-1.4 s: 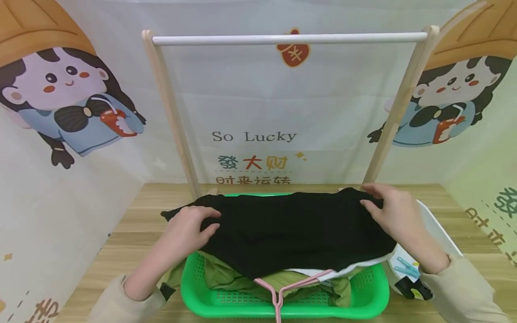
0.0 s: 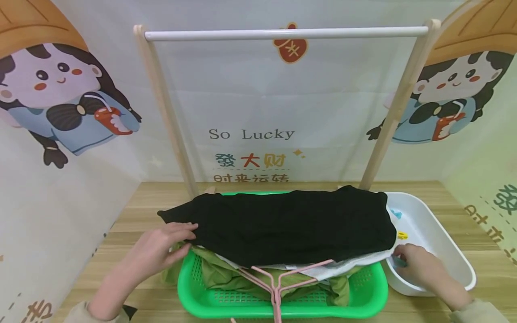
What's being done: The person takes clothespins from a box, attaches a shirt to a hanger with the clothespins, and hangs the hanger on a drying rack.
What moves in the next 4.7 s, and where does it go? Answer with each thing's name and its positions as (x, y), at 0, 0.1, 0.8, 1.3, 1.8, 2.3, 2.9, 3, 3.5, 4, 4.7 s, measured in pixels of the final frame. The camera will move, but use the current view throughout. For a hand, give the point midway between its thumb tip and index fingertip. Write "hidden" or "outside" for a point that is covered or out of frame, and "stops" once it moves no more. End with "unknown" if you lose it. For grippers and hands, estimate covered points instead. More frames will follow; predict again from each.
black T-shirt: (283, 226) (282, 222) (282, 216) (283, 214) (282, 214) (278, 214) (268, 215) (260, 214) (256, 221) (260, 224) (260, 227)
pink hanger of the black shirt: (276, 287) (278, 267) (282, 198) (281, 181) (280, 181) (279, 182) (280, 181) (280, 180) (283, 174) (283, 183) (283, 184)
blue clothespin: (400, 262) (400, 262) (421, 246) (404, 231) (356, 211) (330, 205) (283, 202) (269, 202) (231, 196) (220, 200) (217, 203)
left hand: (194, 233) (194, 230) (193, 215) stops
right hand: (379, 256) (379, 256) (397, 234) (384, 221) (343, 203) (317, 198) (279, 199) (268, 200) (228, 193) (215, 195) (210, 196)

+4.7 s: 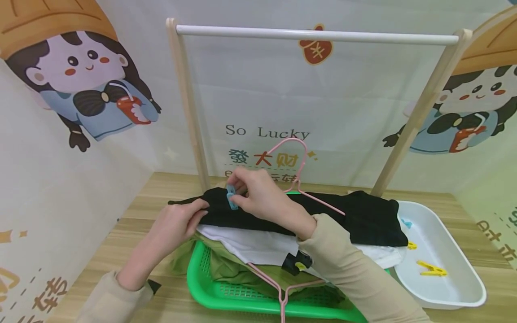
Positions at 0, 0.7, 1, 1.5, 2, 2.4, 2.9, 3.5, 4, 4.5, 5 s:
black T-shirt: (271, 224) (271, 224) (272, 224) (268, 218) (288, 214) stops
right hand: (225, 190) (227, 193) (227, 189) (255, 192) (296, 198) (329, 203) (352, 209) (398, 225) (403, 246) (406, 255) (404, 261)

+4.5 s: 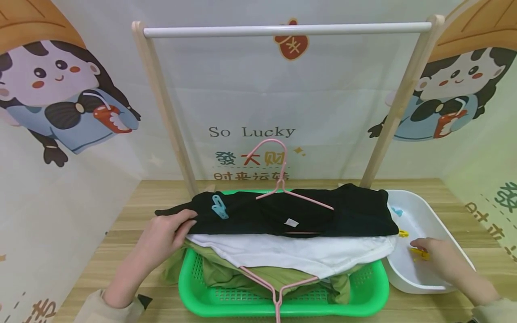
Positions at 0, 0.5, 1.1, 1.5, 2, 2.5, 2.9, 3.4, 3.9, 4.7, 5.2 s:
yellow clothespin: (420, 254) (419, 256) (424, 236) (407, 220) (370, 207) (357, 206) (355, 205) (353, 205) (353, 210) stops
right hand: (398, 245) (397, 251) (403, 227) (392, 211) (363, 202) (349, 202) (349, 200) (350, 198) (346, 203) (345, 216) (348, 217)

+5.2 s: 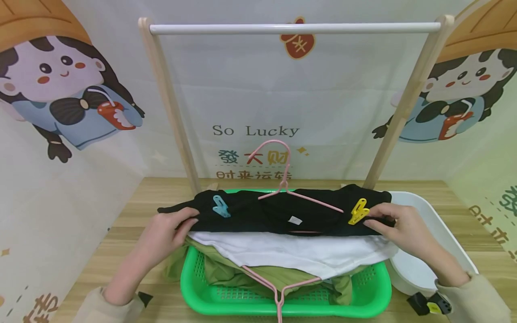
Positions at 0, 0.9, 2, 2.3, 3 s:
black T-shirt: (284, 214) (303, 173) (320, 156) (322, 164) (326, 162)
pink hanger of the black shirt: (284, 184) (316, 106) (335, 71) (329, 82) (330, 84)
blue clothespin: (221, 206) (240, 132) (260, 98) (260, 108) (270, 102)
yellow clothespin: (359, 212) (402, 154) (422, 127) (416, 137) (409, 144)
left hand: (197, 214) (212, 145) (229, 112) (234, 120) (232, 122)
right hand: (351, 218) (391, 166) (413, 139) (408, 149) (404, 152)

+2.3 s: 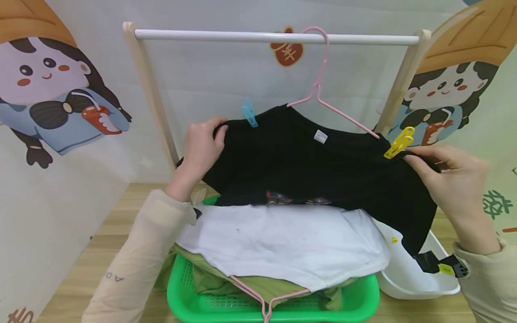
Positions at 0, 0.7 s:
blue clothespin: (250, 113) (260, 108)

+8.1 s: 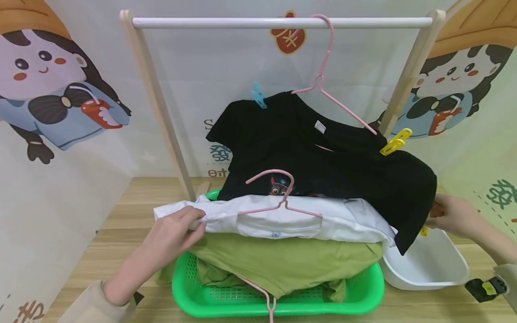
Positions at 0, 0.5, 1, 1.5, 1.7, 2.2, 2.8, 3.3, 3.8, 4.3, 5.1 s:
yellow clothespin: hidden (436, 240) (423, 247) (369, 231) (339, 230) (282, 230) (223, 210) (219, 207) (216, 210) stops
white T-shirt: (282, 219) (281, 218) (281, 218) (280, 219) (280, 218) (272, 216) (301, 216) (306, 218) (304, 216) (304, 214) (280, 220)
pink hanger of the white shirt: (284, 201) (283, 195) (284, 194) (284, 194) (285, 194) (284, 193) (288, 191) (289, 193) (287, 187) stops

